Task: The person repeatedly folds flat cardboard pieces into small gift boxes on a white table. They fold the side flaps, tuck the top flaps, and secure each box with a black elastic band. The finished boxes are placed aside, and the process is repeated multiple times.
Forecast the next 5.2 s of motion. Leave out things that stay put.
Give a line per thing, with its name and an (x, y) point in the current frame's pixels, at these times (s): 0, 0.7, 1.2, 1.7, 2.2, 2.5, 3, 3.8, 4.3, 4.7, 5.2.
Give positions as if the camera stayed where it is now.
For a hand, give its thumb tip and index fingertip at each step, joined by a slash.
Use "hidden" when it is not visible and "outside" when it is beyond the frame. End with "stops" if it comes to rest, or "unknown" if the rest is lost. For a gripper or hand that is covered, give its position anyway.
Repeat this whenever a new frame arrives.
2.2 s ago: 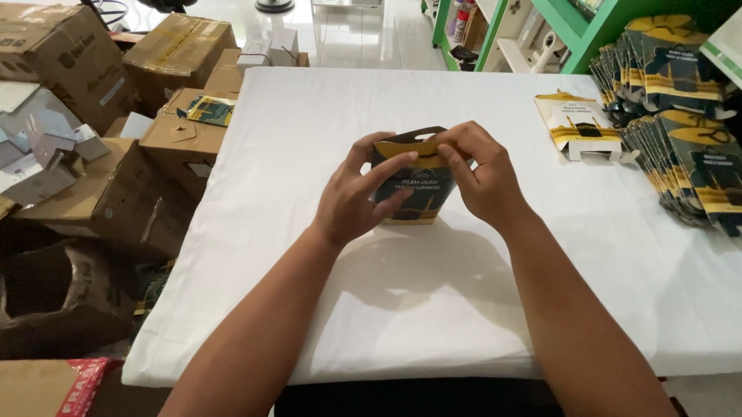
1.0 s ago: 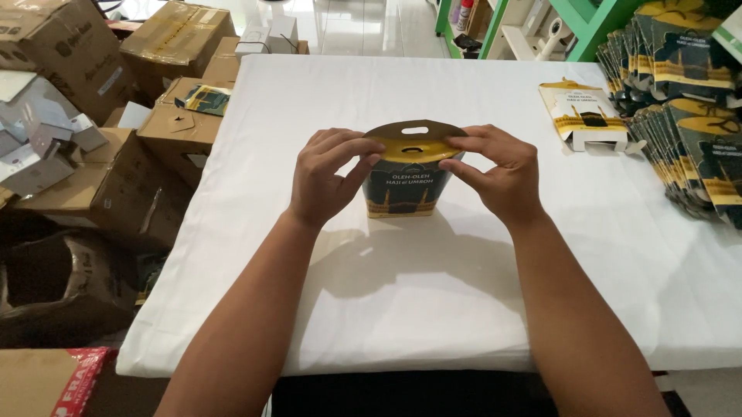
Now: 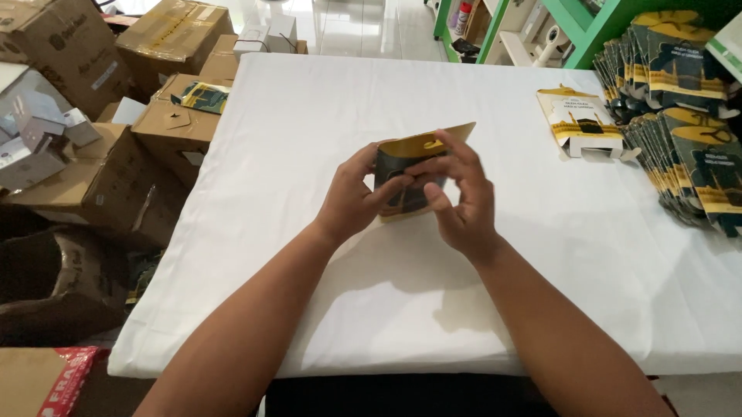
dark green and gold gift box: (408, 174) (402, 181) (408, 172) (412, 184) (412, 179) (425, 175) (409, 175) (409, 165) (404, 159) (404, 161) (405, 154)
left hand: (411, 178)/(401, 153) (395, 163)/(397, 154) (384, 162)/(400, 155) (411, 173)/(402, 168) (382, 157)/(404, 165) (416, 194)/(411, 160) (406, 189)/(407, 164) (394, 176)/(394, 148) (392, 162)/(367, 135) (391, 162)/(361, 136) (434, 199)/(407, 139)
right hand: (432, 186)/(445, 129) (430, 169)/(430, 141) (458, 158)/(423, 147) (418, 169)/(421, 165) (441, 153)/(417, 159) (452, 147)/(430, 154) (422, 173)/(422, 167) (446, 117)/(444, 95) (454, 137)/(460, 118) (427, 152)/(429, 136) (428, 163)/(428, 137)

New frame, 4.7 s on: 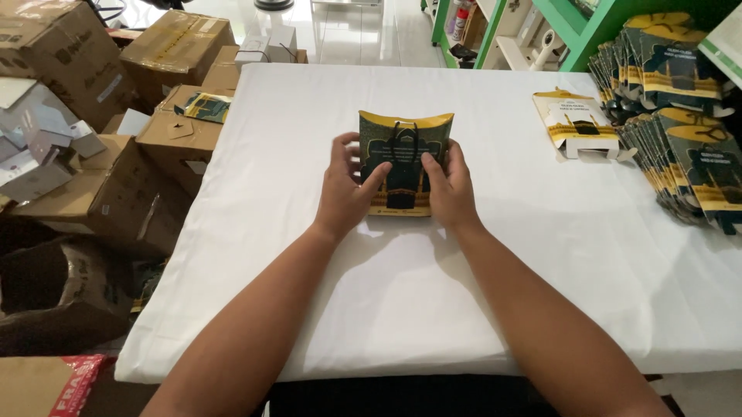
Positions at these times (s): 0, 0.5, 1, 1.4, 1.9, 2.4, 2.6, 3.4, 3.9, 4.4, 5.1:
dark green and gold gift box: (402, 164) (402, 158) (419, 157) (425, 152) (189, 53) (23, 210) (98, 268) hidden hidden hidden hidden
dark green and gold gift box: (712, 170) (712, 170) (712, 170) (712, 170) (712, 170) (712, 170) (712, 170) (712, 170) (728, 167) outside (400, 129)
left hand: (389, 166)/(360, 140) (431, 201)/(404, 142) (400, 162)/(407, 163) (419, 196)/(400, 160) (180, 101)/(156, 81) (27, 237)/(19, 244) (24, 247)/(25, 264) (389, 187)/(377, 158) (412, 189)/(400, 162) (402, 184)/(390, 156) (372, 143)/(381, 126)
right hand: (424, 155)/(426, 139) (424, 165)/(425, 140) (435, 148)/(433, 146) (441, 147)/(460, 142) (429, 186)/(419, 164) (437, 227)/(412, 196) (417, 230)/(397, 193) (469, 137)/(504, 105) (687, 187)/(726, 165) outside (439, 133)/(434, 127)

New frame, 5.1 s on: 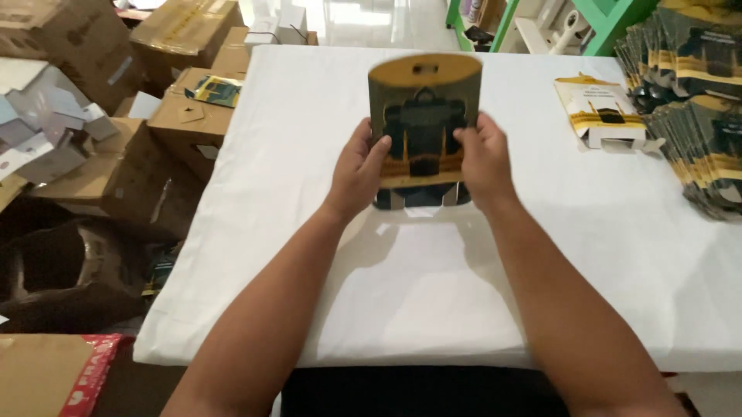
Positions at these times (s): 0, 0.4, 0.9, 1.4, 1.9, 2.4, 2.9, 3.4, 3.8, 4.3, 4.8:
dark green and gold gift box: (424, 130) (408, 136) (423, 123) (419, 134) (423, 146) (424, 142) (427, 158) (425, 157) (428, 154) (425, 162) (430, 163)
left hand: (386, 135)/(396, 117) (376, 134)/(391, 125) (341, 113)/(353, 103) (394, 144)/(395, 122) (427, 172)/(405, 107) (431, 180)/(390, 107) (418, 160)/(407, 115) (403, 142)/(418, 132) (400, 136)/(413, 127) (411, 150)/(431, 132) (431, 166)/(434, 142)
right hand: (456, 125)/(452, 119) (477, 139)/(496, 83) (474, 127)/(465, 130) (451, 133)/(438, 126) (438, 157)/(429, 119) (451, 143)/(493, 98) (453, 145)/(450, 123) (455, 139)/(442, 134) (458, 136)/(463, 126) (442, 164)/(469, 117) (445, 164)/(456, 121)

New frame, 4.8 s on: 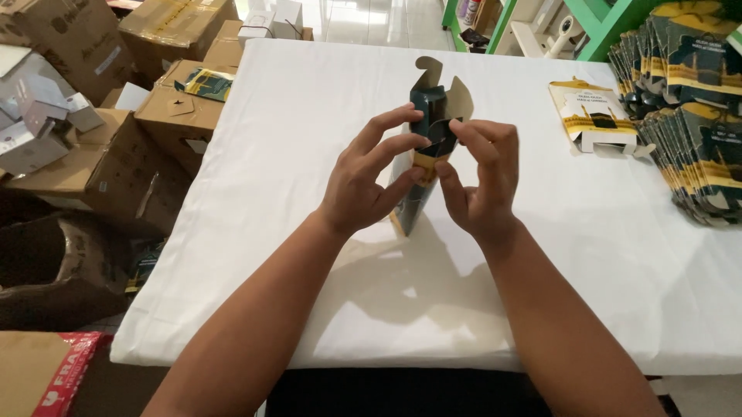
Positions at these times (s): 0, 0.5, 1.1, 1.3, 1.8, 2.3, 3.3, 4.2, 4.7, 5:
dark green and gold gift box: (423, 164) (423, 166) (422, 164) (424, 165) (414, 151) (428, 147) (430, 160) (420, 161) (418, 160) (417, 152)
left hand: (425, 167)/(428, 143) (421, 167)/(424, 134) (417, 166)/(425, 153) (417, 166)/(425, 153) (378, 137)/(357, 82) (411, 155)/(412, 118) (432, 177)/(435, 140) (424, 176)/(428, 151) (417, 172)/(416, 150) (427, 173)/(405, 134)
right hand: (439, 165)/(451, 122) (435, 161)/(434, 137) (432, 157)/(442, 156) (429, 157)/(445, 158) (443, 152)/(461, 134) (463, 129)/(453, 111) (464, 150)/(464, 156) (444, 155)/(429, 150) (438, 157)/(438, 149) (435, 172)/(426, 151)

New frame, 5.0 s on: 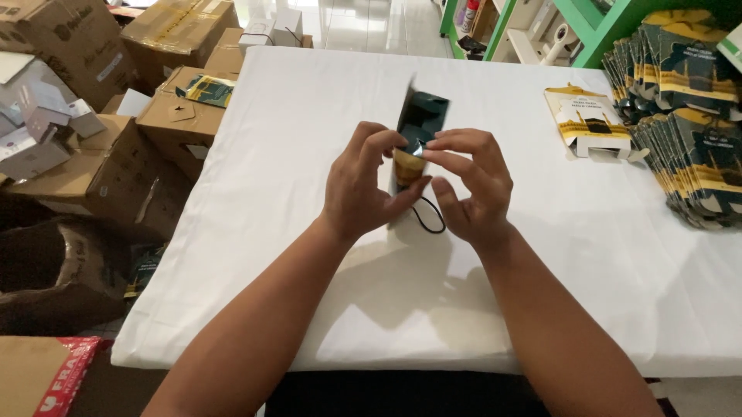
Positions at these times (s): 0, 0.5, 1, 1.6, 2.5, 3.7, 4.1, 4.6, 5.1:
dark green and gold gift box: (415, 156) (433, 148) (430, 152) (432, 153) (431, 154) (413, 141) (412, 148) (412, 151) (405, 149)
left hand: (425, 177)/(403, 139) (399, 167)/(403, 140) (407, 172)/(404, 145) (411, 171)/(406, 147) (411, 169)/(421, 139) (402, 157)/(411, 111) (414, 164)/(417, 135) (418, 164)/(413, 145) (415, 161)/(403, 162)
right hand: (432, 175)/(424, 155) (422, 156)/(440, 149) (425, 157)/(430, 156) (430, 158)/(438, 164) (425, 161)/(437, 168) (433, 151)/(442, 133) (434, 150)/(449, 140) (430, 150)/(437, 139) (418, 171)/(423, 138)

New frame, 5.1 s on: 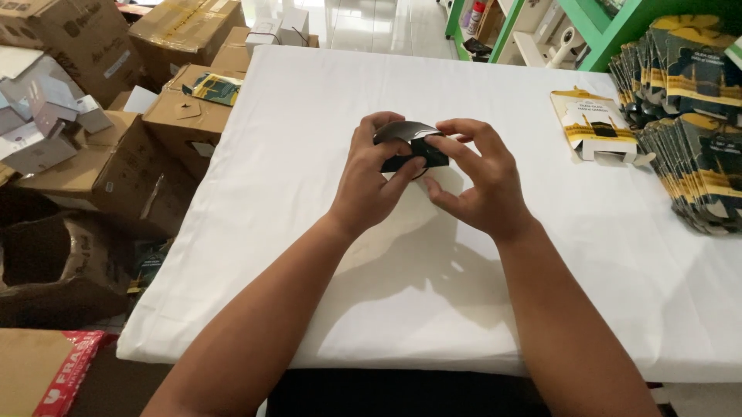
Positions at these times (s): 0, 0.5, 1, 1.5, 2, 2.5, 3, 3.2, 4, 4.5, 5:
dark green and gold gift box: (413, 148) (414, 141) (427, 130) (428, 128) (420, 136) (429, 151) (442, 166) (424, 147) (435, 158) (435, 159) (418, 143)
left hand: (422, 160)/(410, 161) (419, 157)/(411, 141) (395, 145)/(399, 119) (399, 143)/(393, 111) (425, 184)/(404, 112) (437, 199)/(421, 156) (442, 214)/(434, 174) (434, 194)/(416, 155) (436, 203)/(423, 168) (437, 204)/(426, 169) (440, 189)/(408, 147)
right hand: (425, 171)/(431, 137) (432, 159)/(434, 133) (449, 149)/(463, 128) (443, 156)/(476, 93) (413, 173)/(436, 140) (446, 162)/(452, 108) (466, 141)/(467, 125) (437, 161)/(453, 110) (443, 146)/(463, 139) (457, 141)/(461, 139) (404, 190)/(456, 115)

